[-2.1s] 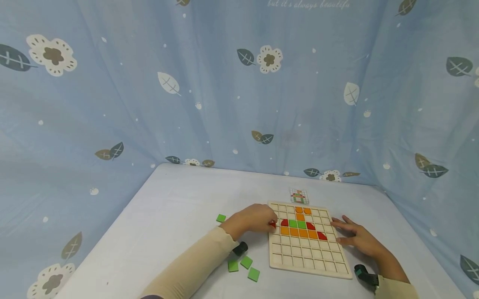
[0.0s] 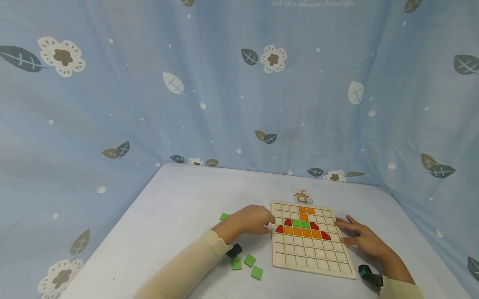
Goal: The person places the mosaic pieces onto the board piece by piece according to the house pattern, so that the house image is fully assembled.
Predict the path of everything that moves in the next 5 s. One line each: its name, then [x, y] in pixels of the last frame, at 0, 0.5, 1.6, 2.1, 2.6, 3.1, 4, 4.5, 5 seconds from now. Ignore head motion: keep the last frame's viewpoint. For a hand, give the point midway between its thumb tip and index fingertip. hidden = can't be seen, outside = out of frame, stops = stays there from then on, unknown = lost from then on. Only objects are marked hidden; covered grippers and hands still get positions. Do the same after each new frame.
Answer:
green square tile: [249, 261] [249, 261] [249, 261] [249, 261] [251, 261] [257, 254] [288, 241] [299, 236] [313, 239]
left hand: [271, 231] [264, 240] [250, 268] [249, 270] [250, 270] [259, 262] [289, 250] [301, 245] [315, 247]

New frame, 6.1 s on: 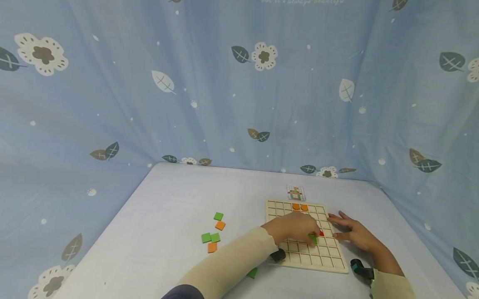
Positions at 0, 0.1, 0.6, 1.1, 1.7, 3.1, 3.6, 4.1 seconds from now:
left hand: [315, 247] [315, 248] [311, 248] [304, 252] [285, 254] [255, 276] [251, 279] [254, 280]

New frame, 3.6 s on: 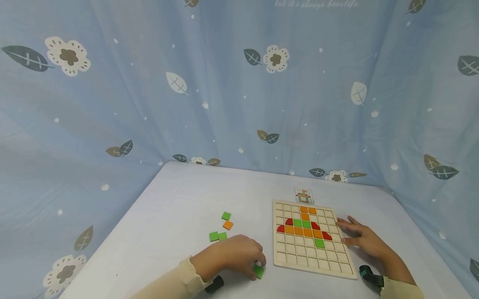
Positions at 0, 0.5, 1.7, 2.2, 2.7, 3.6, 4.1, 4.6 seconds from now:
green square tile: [258, 271] [262, 269] [295, 251] [311, 249] [322, 249] [323, 252] stops
left hand: [258, 279] [261, 280] [296, 259] [314, 259] [322, 259] [322, 262] [320, 262] [300, 260]

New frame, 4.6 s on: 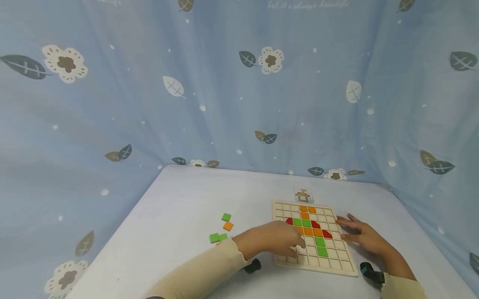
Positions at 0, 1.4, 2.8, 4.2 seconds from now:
green square tile: hidden [238, 263] [238, 262] [274, 249]
left hand: [300, 259] [246, 257] [236, 270] [272, 256]

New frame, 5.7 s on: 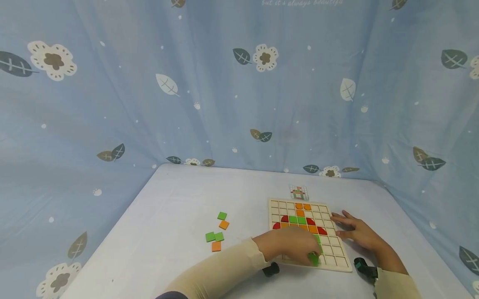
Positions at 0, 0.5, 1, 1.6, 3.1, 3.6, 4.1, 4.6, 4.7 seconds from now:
left hand: [316, 267] [323, 268] [324, 269] [323, 270] [245, 223] [229, 215] [222, 217] stops

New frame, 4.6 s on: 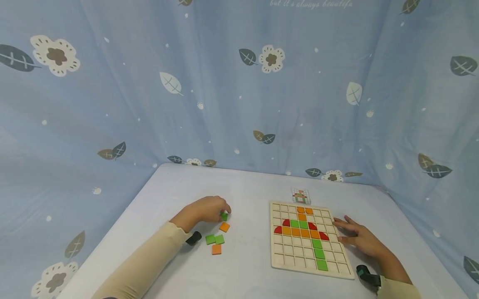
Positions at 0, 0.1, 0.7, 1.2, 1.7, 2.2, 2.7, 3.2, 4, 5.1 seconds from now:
green square tile: [224, 217] [224, 216] [234, 213] [237, 215] [245, 216] [269, 227] [284, 234] [289, 236] stops
left hand: [223, 219] [224, 220] [234, 217] [236, 219] [246, 222] [270, 235] [286, 242] [290, 245] [289, 247] [255, 236]

